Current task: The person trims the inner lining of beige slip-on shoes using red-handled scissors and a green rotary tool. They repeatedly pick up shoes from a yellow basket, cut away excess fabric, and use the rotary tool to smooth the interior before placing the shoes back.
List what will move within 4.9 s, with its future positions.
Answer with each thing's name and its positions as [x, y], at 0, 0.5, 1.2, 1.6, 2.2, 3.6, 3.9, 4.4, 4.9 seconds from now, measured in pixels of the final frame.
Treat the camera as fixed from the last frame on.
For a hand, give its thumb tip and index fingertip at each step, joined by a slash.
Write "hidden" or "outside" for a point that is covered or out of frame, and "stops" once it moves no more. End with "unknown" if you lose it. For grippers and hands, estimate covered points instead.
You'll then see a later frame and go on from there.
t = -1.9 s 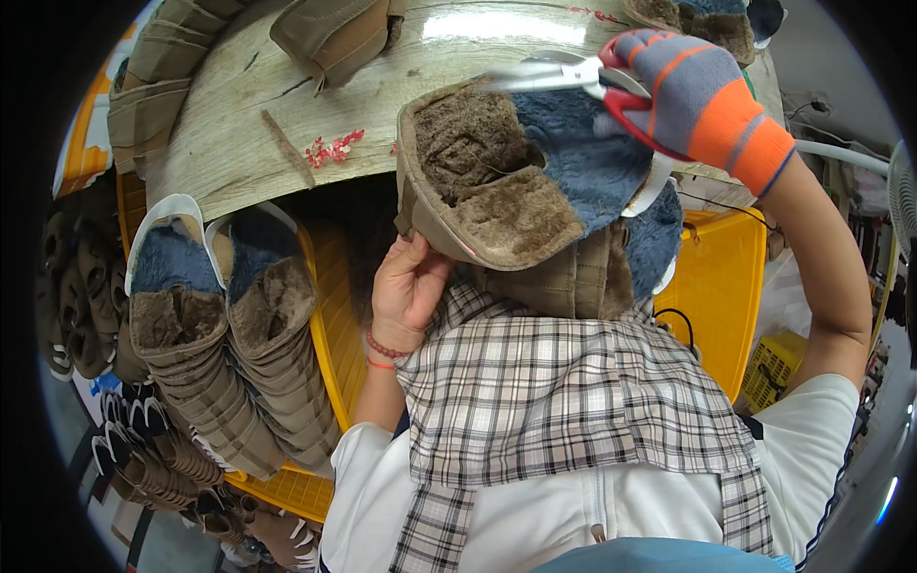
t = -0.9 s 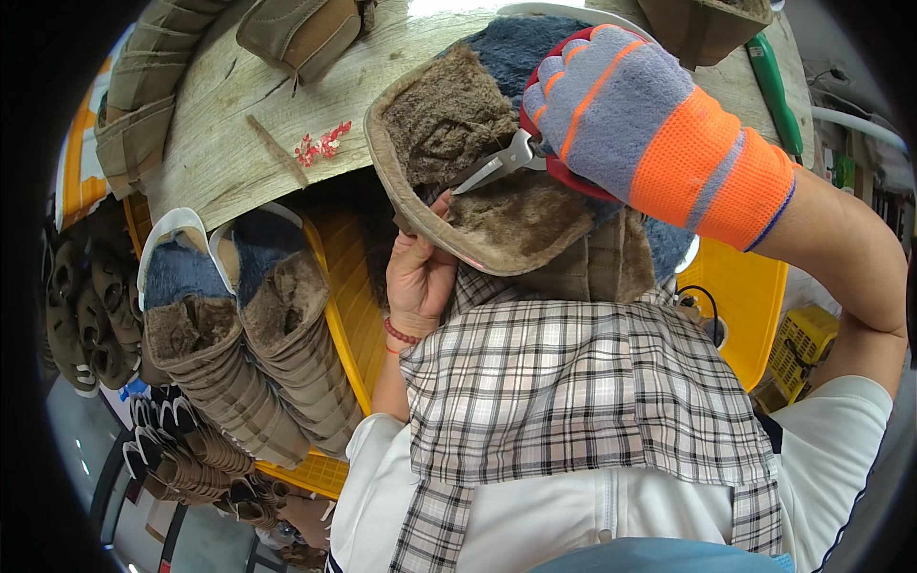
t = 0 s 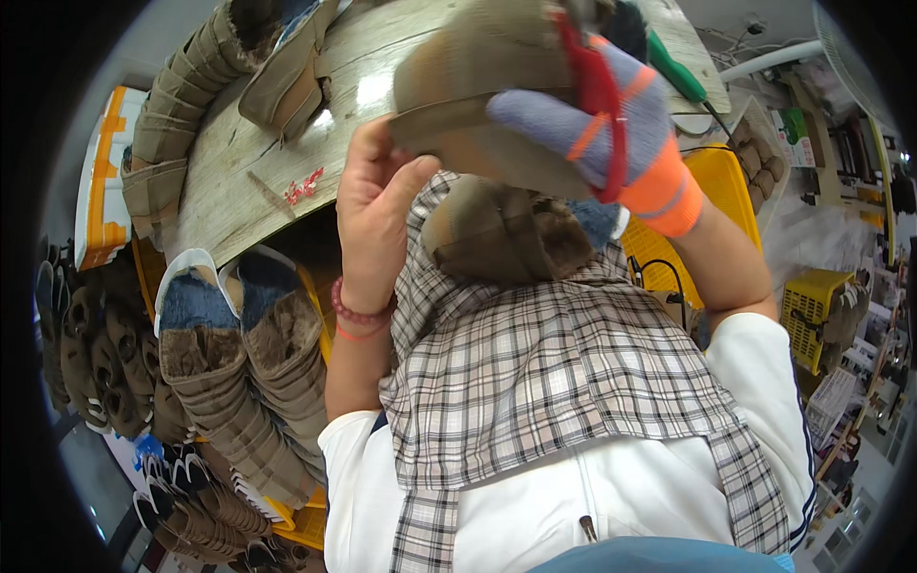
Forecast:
red-handled scissors: [580, 57] [584, 159] [594, 179] [641, 165] [417, 121] [440, 104] [425, 87] [660, 177] [553, 174]
beige fur-lined shoe upper: [494, 93] [577, 215] [542, 218] [542, 218] [542, 218] [542, 218] [542, 218] [530, 204] [495, 216]
stack of beige shoe uppers: [502, 233] [487, 220] [470, 235] [470, 235] [470, 235] [470, 235] [470, 235] [483, 214] [477, 217]
beige fur-lined shoe upper: [287, 79] [287, 79] [287, 79] [314, 133] [366, 180] [376, 164] [418, 77] [632, 208] [577, 206]
left hand: [410, 167]/[402, 127] [417, 215]/[447, 205] [286, 134]/[324, 116] [293, 228]/[302, 198] [324, 266]/[323, 243] [330, 252]/[334, 219] [368, 188]/[371, 149] [386, 222]/[418, 210] [381, 214]/[399, 211]
right hand: [501, 121]/[522, 65] [546, 215]/[543, 185] [587, 205]/[565, 204] [618, 194]/[625, 160] [454, 121]/[449, 95] [465, 114]/[466, 81] [409, 159]/[405, 105] [621, 212]/[636, 179] [523, 210]/[513, 189]

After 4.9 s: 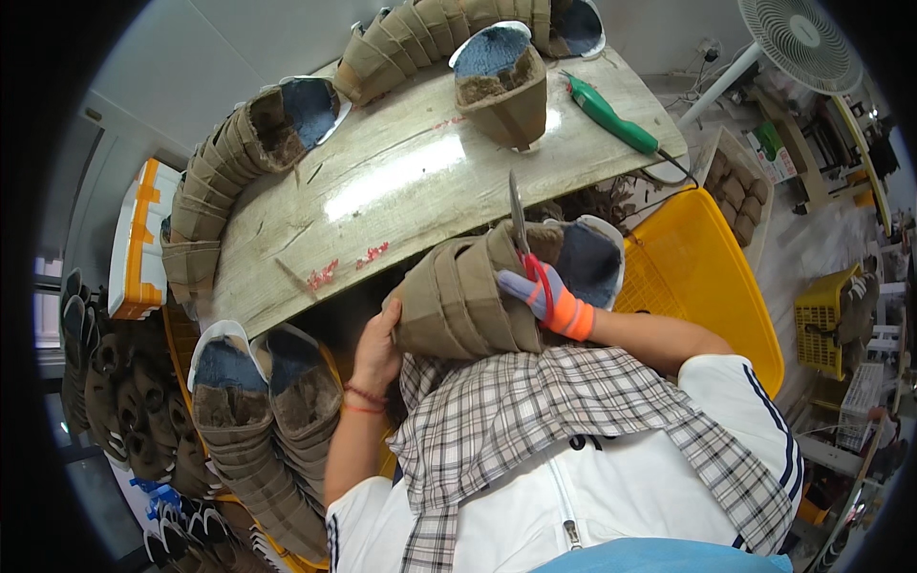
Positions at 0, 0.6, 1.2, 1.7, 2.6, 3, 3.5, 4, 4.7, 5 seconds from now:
red-handled scissors: [526, 254] [617, 216] [442, 177] [427, 196] [422, 214] [414, 219] [462, 193] [450, 209] [521, 76] [609, 198]
stack of beige shoe uppers: [466, 298] [458, 286] [458, 286] [458, 286] [458, 286] [458, 286] [458, 286] [458, 286] [458, 286] [475, 266]
beige fur-lined shoe upper: [537, 279] [519, 263] [519, 263] [519, 263] [519, 263] [519, 263] [519, 263] [519, 263] [519, 263] [511, 250]
beige fur-lined shoe upper: [500, 89] [490, 89] [376, 200] [374, 197] [393, 213] [383, 226] [379, 226] [380, 224] [473, 122] [583, 227]
left hand: [388, 299]/[404, 296] [510, 138]/[494, 115] [367, 288]/[351, 266] [366, 285]/[368, 258] [342, 276]/[352, 266] [344, 286]/[350, 268] [346, 293]/[342, 273] [340, 283]/[343, 268] [389, 166]/[405, 154] [359, 297]/[385, 291]
right hand: [504, 288]/[494, 271] [608, 239]/[596, 232] [474, 173]/[461, 152] [453, 193]/[450, 177] [448, 210]/[444, 206] [442, 214]/[443, 202] [485, 187]/[476, 166] [471, 206]/[469, 180] [473, 124]/[487, 94] [580, 227]/[589, 204]

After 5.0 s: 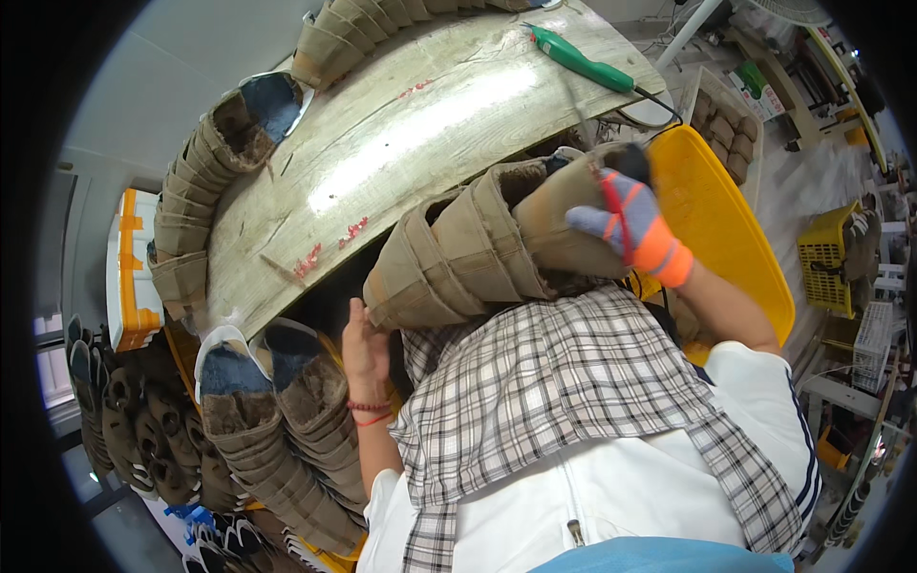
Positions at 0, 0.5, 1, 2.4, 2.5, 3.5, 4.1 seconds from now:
red-handled scissors: [605, 179] [521, 154] [355, 137] [538, 115] stops
stack of beige shoe uppers: [466, 251] [469, 245] [339, 174] [341, 146] stops
beige fur-lined shoe upper: [576, 212] [544, 201] [375, 106] [393, 109] stops
short stack of beige shoe uppers: hidden hidden hidden [701, 333] [701, 333] [693, 325] [658, 297]
left hand: [346, 298]/[373, 287] [393, 291]/[406, 253] [283, 249]/[285, 228] [404, 245]/[410, 230] [406, 242]/[411, 227] [416, 239]/[422, 228] [497, 208]/[511, 196]
right hand: [573, 213]/[582, 185] [497, 211]/[481, 179] [358, 139]/[365, 140] [684, 410]/[688, 388] [683, 402]/[691, 385] [655, 318]/[665, 334] [665, 292]/[663, 302]

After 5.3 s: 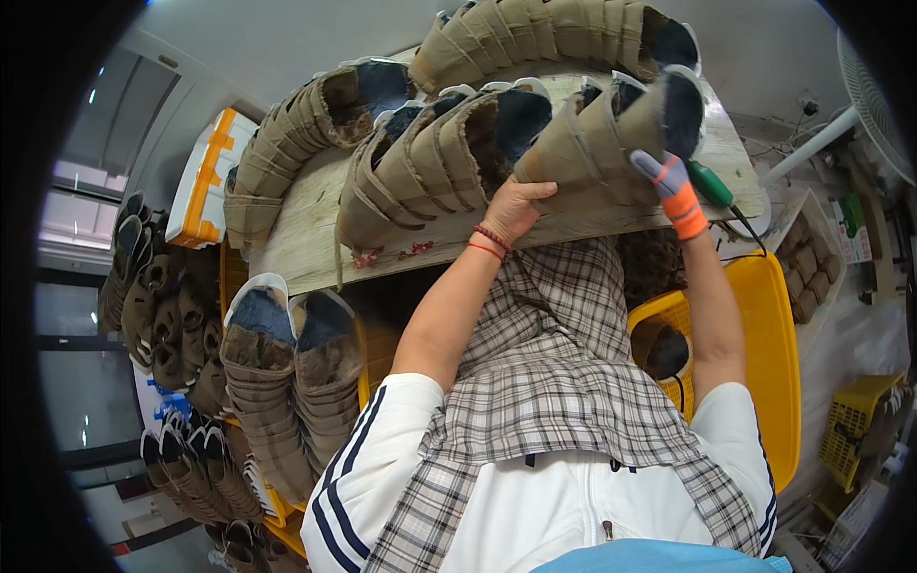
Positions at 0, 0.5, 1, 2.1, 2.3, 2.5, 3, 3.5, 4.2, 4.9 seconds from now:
beige fur-lined shoe upper: hidden hidden hidden [688, 444] [719, 413] [717, 356] [565, 300] [455, 364] [483, 318] [473, 327]
beige fur-lined shoe upper: [661, 350] [661, 350] [661, 350] [661, 350] [661, 350] [661, 350] [661, 350] [665, 379] [692, 218] [578, 44]
left hand: [557, 183]/[560, 153] [542, 171]/[546, 161] [511, 238]/[510, 238] [481, 287]/[479, 286] [495, 293]/[494, 292] [580, 321]/[591, 299] [481, 312]/[497, 287] [348, 352]/[380, 356] [377, 338]/[405, 335] [385, 355]/[406, 337]
right hand: [632, 154]/[629, 147] [742, 236]/[739, 225] [677, 397]/[677, 389] [700, 421]/[700, 419] [727, 408]/[731, 402] [750, 368]/[754, 353] [714, 270]/[701, 258] [630, 378]/[626, 369] [683, 279]/[696, 255] [688, 74]/[685, 58]

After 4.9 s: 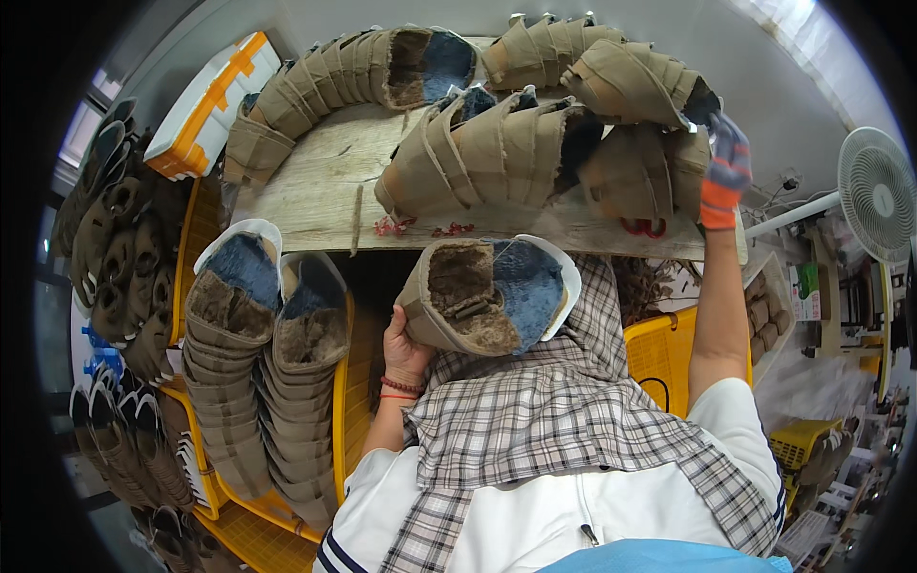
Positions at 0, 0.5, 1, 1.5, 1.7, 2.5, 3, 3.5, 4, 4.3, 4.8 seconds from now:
green electric cutter: hidden hidden [701, 225] [700, 230] [713, 234] [733, 279] [593, 305] [588, 335] [615, 339] [602, 347] [589, 338]
beige fur-lined shoe upper: [484, 297] [480, 306] [425, 230] [459, 237] [492, 236] [494, 265] [480, 295] [479, 308] [469, 298] [467, 299] [467, 291]
beige fur-lined shoe upper: [638, 83] [599, 81] stops
left hand: [392, 303]/[416, 292] [390, 297]/[411, 285] [319, 257]/[341, 232] [360, 255]/[382, 229] [401, 244]/[422, 220] [410, 276]/[432, 263] [392, 300]/[416, 291] [393, 316]/[414, 306] [402, 280]/[427, 271] [399, 281]/[426, 273] [395, 293]/[423, 277]
right hand: [720, 130]/[722, 117] [697, 227]/[711, 211] [691, 232]/[713, 219] [698, 248]/[720, 209] [712, 261]/[733, 222] [728, 291]/[721, 289] [603, 336]/[615, 310] [599, 362]/[608, 333] [623, 373]/[638, 327] [615, 378]/[631, 333] [601, 368]/[617, 323]

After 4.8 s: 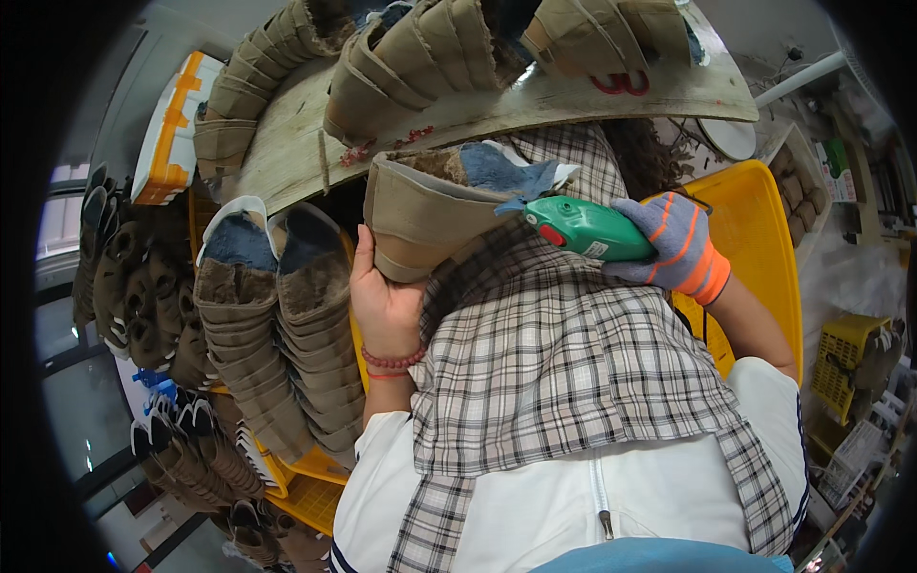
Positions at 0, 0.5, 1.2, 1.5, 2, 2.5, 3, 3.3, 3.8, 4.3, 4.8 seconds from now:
green electric cutter: [587, 229] [541, 202] [477, 168] [457, 160] [435, 124] [573, 81] [600, 121] [678, 107] [784, 115] [747, 93] [685, 68]
beige fur-lined shoe upper: [444, 205] [354, 184] [300, 180] [294, 185] [302, 155] [262, 148] [276, 147] [276, 147] [276, 147] [276, 147] hidden
beige fur-lined shoe upper: hidden hidden hidden hidden hidden [580, 34] [580, 34] [580, 34] [587, 34] outside outside
left hand: [358, 230]/[385, 204] [321, 295]/[317, 242] [353, 272]/[310, 237] [391, 235]/[376, 215] [409, 221]/[416, 183] [291, 188]/[289, 177] [353, 123]/[350, 115] [341, 156]/[332, 158] [582, 41]/[567, 33] outside [279, 30]/[295, 7]
right hand: [612, 265]/[619, 206] [574, 253]/[569, 180] [519, 227]/[506, 147] [501, 222]/[491, 137] [465, 189]/[474, 125] [587, 124]/[597, 107] [611, 159]/[618, 141] [679, 137]/[681, 136] [780, 138]/[769, 135] [735, 123]/[750, 112] [682, 117]/[732, 67]

